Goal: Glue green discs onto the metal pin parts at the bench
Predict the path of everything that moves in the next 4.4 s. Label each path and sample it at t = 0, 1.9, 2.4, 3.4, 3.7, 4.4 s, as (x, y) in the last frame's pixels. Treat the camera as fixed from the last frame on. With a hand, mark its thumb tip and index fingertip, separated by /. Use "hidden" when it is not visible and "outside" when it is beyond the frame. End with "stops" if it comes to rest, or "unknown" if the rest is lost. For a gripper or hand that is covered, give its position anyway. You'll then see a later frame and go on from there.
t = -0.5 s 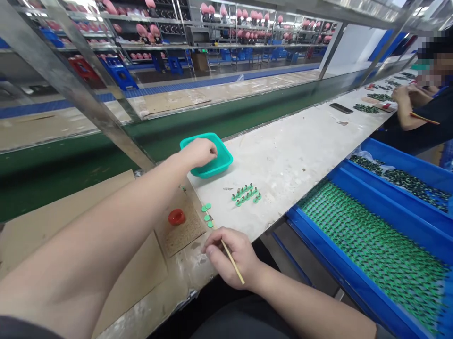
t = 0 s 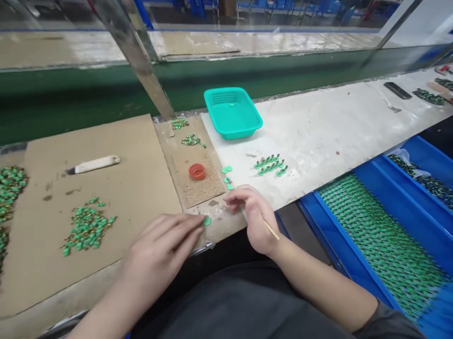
thin wooden glue applicator: (265, 223) (208, 153) (211, 158) (228, 220) (220, 239) (219, 241)
right hand: (241, 201)/(223, 202) (182, 163)/(194, 175) (183, 166)/(192, 177) (204, 210)/(201, 211) (199, 224)/(203, 234) (196, 226)/(201, 235)

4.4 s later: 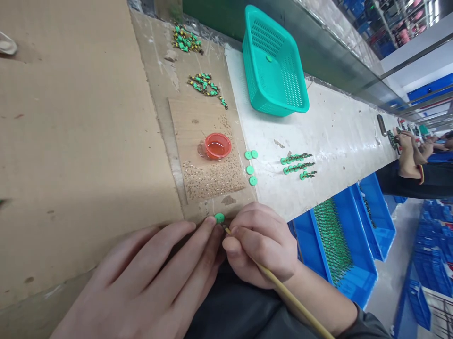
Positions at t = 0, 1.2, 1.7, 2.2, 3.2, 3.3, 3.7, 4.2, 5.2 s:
thin wooden glue applicator: (278, 282) (266, 111) (301, 122) (306, 255) (300, 245) (318, 236) (326, 225) (325, 232) (275, 243)
right hand: (226, 243)/(228, 257) (212, 109)/(222, 139) (234, 119)/(236, 145) (241, 233)/(240, 246) (240, 229)/(239, 243) (257, 224)/(254, 235) (275, 218)/(267, 230) (285, 235)/(261, 225) (279, 229)/(265, 201)

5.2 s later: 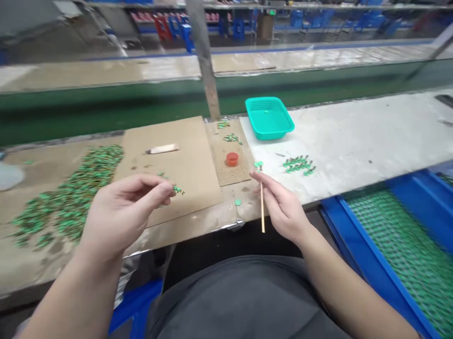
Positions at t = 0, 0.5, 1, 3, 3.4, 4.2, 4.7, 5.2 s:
thin wooden glue applicator: (262, 199) (273, 181) (273, 180) (271, 172) (258, 176) (248, 174) (268, 171) (263, 179)
green and gold pin part: (178, 189) (235, 197) (235, 197) (241, 201) stops
left hand: (175, 185)/(171, 190) (232, 190)/(232, 196) (235, 190)/(230, 197) (239, 204)/(241, 199) (237, 201)/(237, 195) (235, 201)/(234, 197) (240, 203)/(240, 197) (243, 204)/(239, 203)
right hand: (263, 191)/(251, 176) (270, 179)/(276, 166) (268, 184)/(271, 185) (252, 192)/(255, 196) (244, 192)/(251, 200) (242, 190)/(250, 199) (247, 186)/(251, 195) (246, 194)/(249, 204)

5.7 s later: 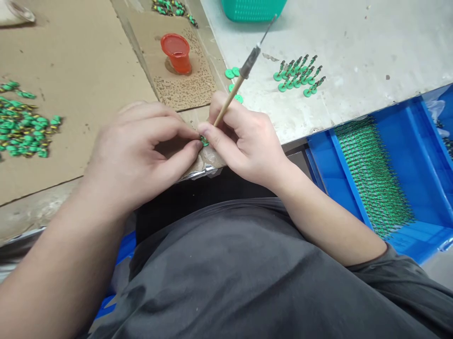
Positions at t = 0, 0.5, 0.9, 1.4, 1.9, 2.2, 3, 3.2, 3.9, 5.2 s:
thin wooden glue applicator: (236, 89) (218, 83) (191, 94) (283, 92) (276, 100) (273, 104) (314, 149) (335, 155) (337, 154) outside
green plastic disc: (205, 142) (205, 142) (205, 141) (206, 141) (200, 151) (193, 155) (291, 89) hidden hidden hidden
green and gold pin part: (202, 138) (202, 138) (202, 138) (202, 138) (190, 136) (183, 134) (289, 80) hidden hidden hidden
left hand: (198, 140)/(198, 143) (197, 139)/(196, 147) (197, 140)/(194, 147) (198, 138)/(202, 134) (174, 118)/(190, 127) (170, 105)/(186, 124) (298, 66)/(278, 82) (315, 67)/(302, 78) (235, 57)/(227, 62) (186, 142)/(188, 134)
right hand: (196, 119)/(210, 139) (193, 125)/(200, 140) (185, 130)/(192, 138) (238, 107)/(248, 125) (236, 108)/(245, 129) (235, 113)/(242, 133) (293, 149)/(286, 165) (316, 155)/(309, 171) (320, 154)/(315, 164) outside/(254, 19)

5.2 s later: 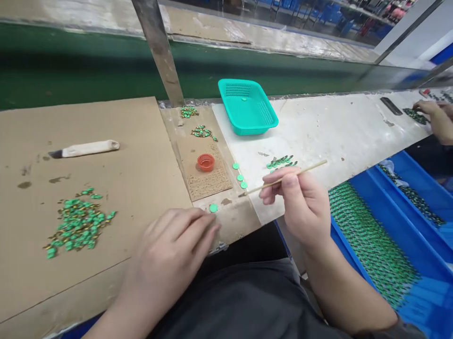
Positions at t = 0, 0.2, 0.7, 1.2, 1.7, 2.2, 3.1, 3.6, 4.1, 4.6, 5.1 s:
thin wooden glue applicator: (283, 179) (267, 160) (265, 135) (232, 139) (225, 142) (226, 141) (245, 198) (248, 215) (245, 219) (243, 221) (239, 135)
left hand: (212, 228)/(214, 221) (212, 222)/(218, 213) (203, 228)/(213, 216) (211, 240)/(215, 222) (211, 242)/(216, 229) (212, 244)/(217, 228) (210, 249)/(220, 230) (207, 252)/(220, 233) (208, 255)/(219, 238) (211, 256)/(220, 238) unknown
right hand: (281, 175)/(264, 182) (247, 161)/(253, 168) (233, 137)/(245, 144) (201, 147)/(214, 161) (196, 150)/(209, 164) (197, 148)/(208, 162) (215, 196)/(220, 203) (214, 209)/(223, 223) (211, 212)/(220, 226) (210, 212)/(219, 226) (205, 149)/(216, 164)

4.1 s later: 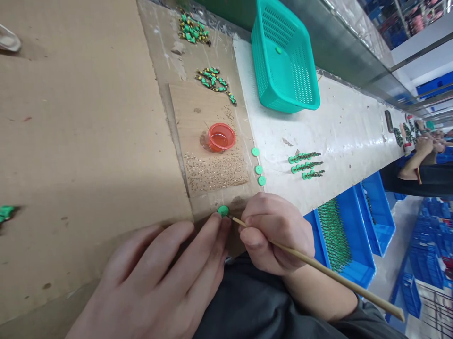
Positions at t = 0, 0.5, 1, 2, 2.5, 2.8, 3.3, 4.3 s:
thin wooden glue applicator: (310, 262) (307, 265) (366, 113) (291, 97) (297, 176) (329, 209) (314, 254) (324, 247)
right hand: (243, 235)/(248, 251) (240, 234)/(245, 250) (268, 120)/(270, 154) (235, 93)/(248, 138) (246, 168)/(253, 191) (260, 193)/(262, 213) (250, 230)/(249, 247) (259, 223)/(258, 238)

